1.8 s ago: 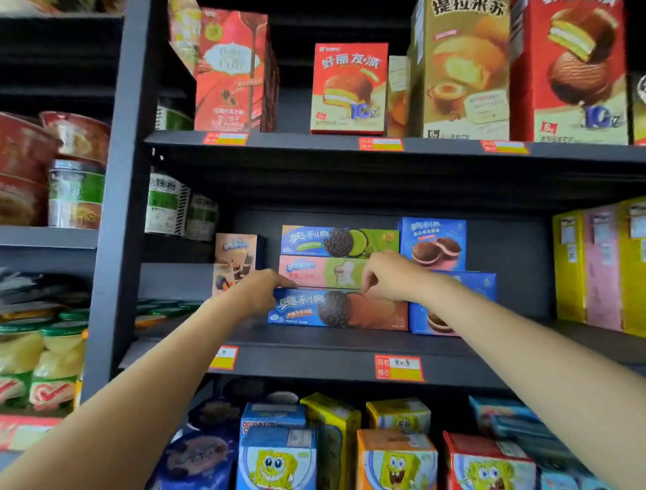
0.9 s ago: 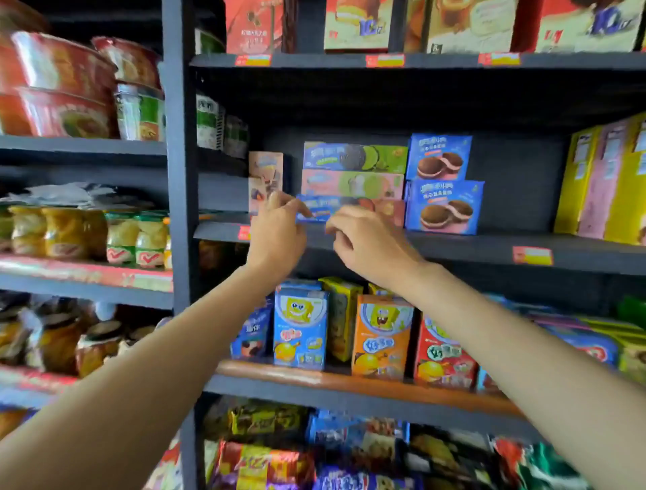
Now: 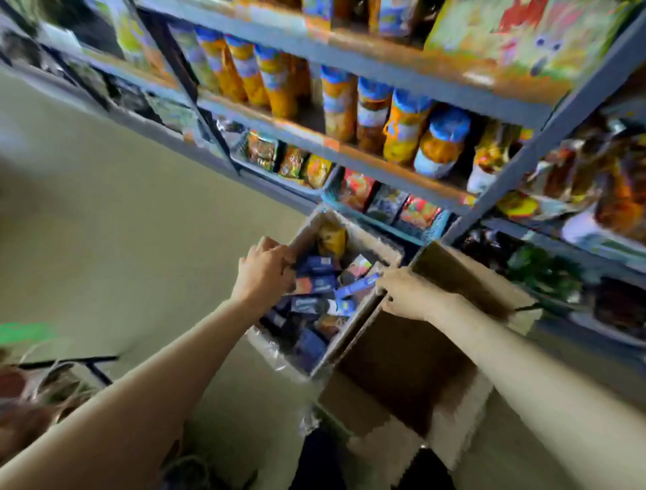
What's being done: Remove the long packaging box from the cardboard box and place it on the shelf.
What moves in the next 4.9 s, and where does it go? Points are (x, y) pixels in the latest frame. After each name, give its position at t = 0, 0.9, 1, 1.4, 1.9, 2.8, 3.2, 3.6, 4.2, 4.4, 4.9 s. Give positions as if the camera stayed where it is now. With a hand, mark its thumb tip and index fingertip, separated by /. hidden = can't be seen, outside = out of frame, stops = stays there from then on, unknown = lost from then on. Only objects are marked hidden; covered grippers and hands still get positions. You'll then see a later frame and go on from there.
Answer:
peach Oreo wafer roll box: hidden (342, 277) (353, 258) outside hidden hidden hidden hidden hidden hidden hidden
left hand: (289, 266)/(293, 259) (332, 282)/(321, 252) (344, 256)/(332, 211) unknown
right hand: (384, 296)/(384, 298) (341, 261)/(333, 265) (358, 232)/(346, 237) unknown

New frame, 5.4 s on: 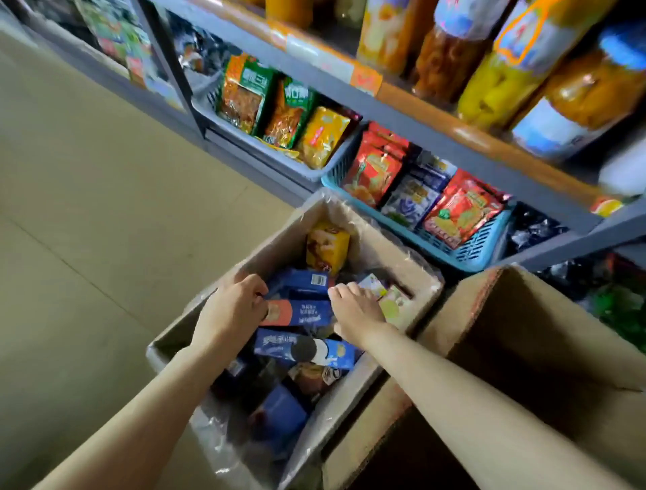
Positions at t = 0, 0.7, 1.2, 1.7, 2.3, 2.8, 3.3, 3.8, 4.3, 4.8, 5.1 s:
long blue Oreo box with pink and green end: (295, 312) (409, 263) hidden hidden hidden hidden hidden hidden hidden hidden hidden
left hand: (257, 294)/(264, 286) (388, 289)/(365, 207) unknown
right hand: (339, 315)/(333, 289) (421, 243)/(461, 222) unknown

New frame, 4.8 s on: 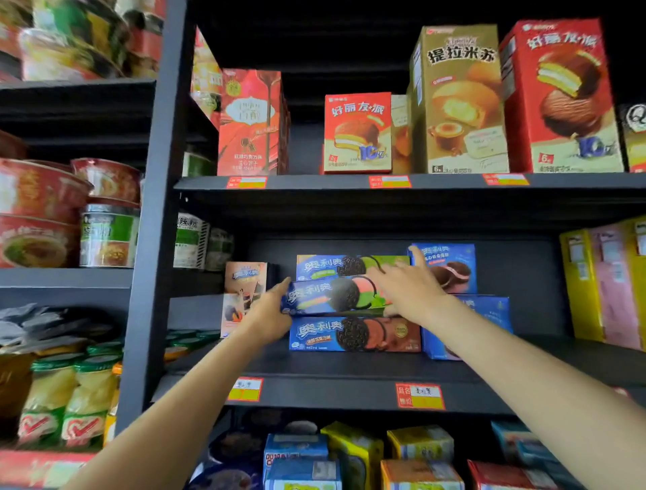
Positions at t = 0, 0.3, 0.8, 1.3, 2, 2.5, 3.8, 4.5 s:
long blue and white Oreo box: hidden hidden hidden hidden hidden hidden (270, 344) (349, 265)
left hand: (284, 315)/(284, 277) (295, 313)/(293, 274) (306, 324)/(298, 279) outside unknown
right hand: (383, 309)/(371, 268) (382, 300)/(377, 287) (383, 308)/(380, 285) outside unknown

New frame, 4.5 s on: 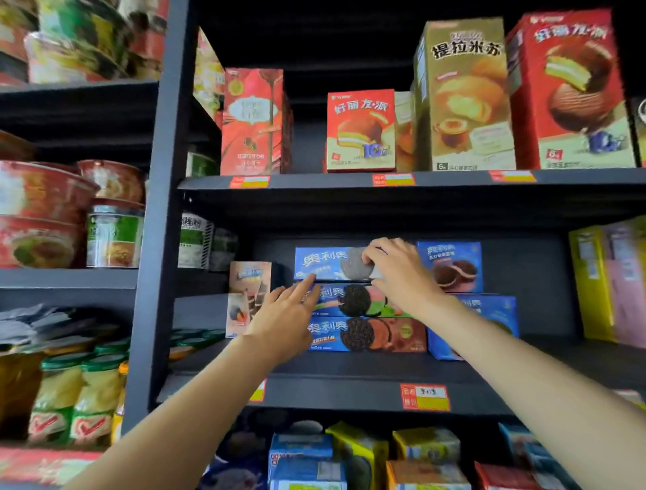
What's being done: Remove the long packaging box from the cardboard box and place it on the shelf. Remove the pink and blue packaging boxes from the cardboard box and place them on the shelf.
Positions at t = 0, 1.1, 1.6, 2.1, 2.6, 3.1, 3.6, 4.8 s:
long blue and pink berry Oreo box: hidden hidden hidden hidden hidden outside outside (346, 299)
left hand: (311, 322)/(321, 274) outside unknown
right hand: (380, 273)/(368, 259) outside unknown

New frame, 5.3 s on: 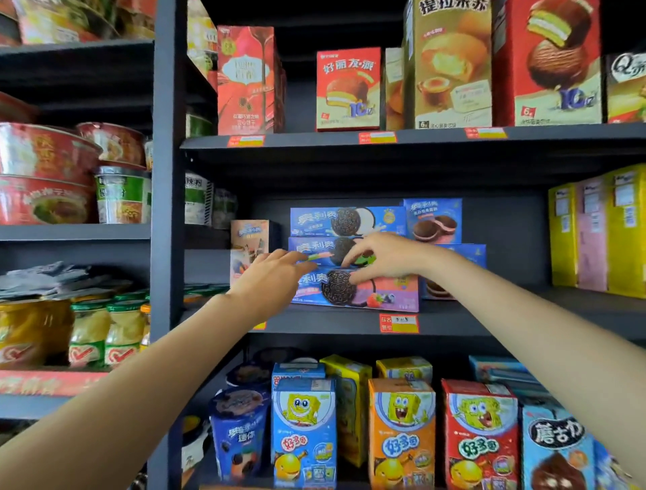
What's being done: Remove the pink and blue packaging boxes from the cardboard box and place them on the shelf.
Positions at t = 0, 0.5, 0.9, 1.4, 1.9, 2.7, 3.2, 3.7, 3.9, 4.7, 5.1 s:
long pink and green Oreo box: outside outside outside outside outside outside outside outside outside (98, 363) (258, 280)
left hand: (294, 276)/(320, 254) (297, 271)/(309, 256) (325, 278)/(297, 259) (346, 281)/(326, 251) (247, 289)/(248, 276) unknown
right hand: (345, 278)/(339, 265) (374, 274)/(373, 269) (423, 250)/(390, 242) (448, 259)/(413, 241) (272, 269)/(262, 267) outside outside outside outside (101, 433)/(134, 321) (243, 293)/(258, 248)

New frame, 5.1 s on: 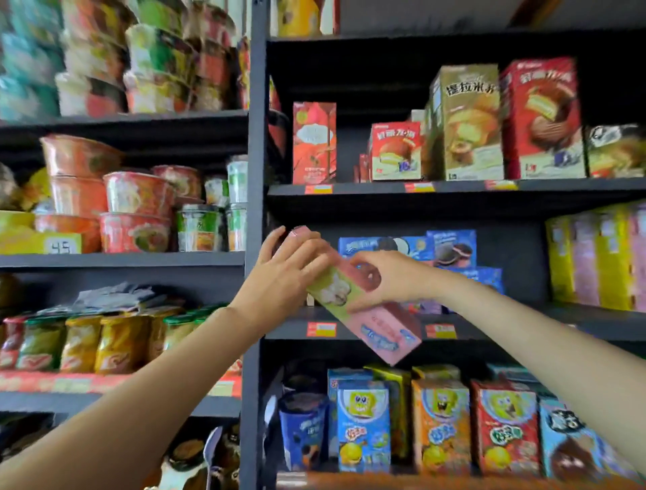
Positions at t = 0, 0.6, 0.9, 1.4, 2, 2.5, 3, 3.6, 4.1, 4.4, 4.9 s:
long pink and green Oreo box: (348, 296) (374, 247) (386, 262) (388, 274) (393, 273) stops
pink and blue Oreo wafer roll box: hidden hidden hidden hidden hidden hidden outside outside outside (154, 388) (296, 309)
left hand: (306, 284)/(328, 253) (345, 261)/(358, 232) (368, 256)/(383, 239) (343, 277)/(343, 256) (351, 296)/(361, 272) outside unknown
right hand: (343, 305)/(345, 273) (416, 247)/(425, 203) (419, 262)/(404, 238) (412, 263)/(400, 260) (389, 274)/(377, 272) outside outside outside outside (92, 367)/(131, 335) (295, 300)/(291, 254)

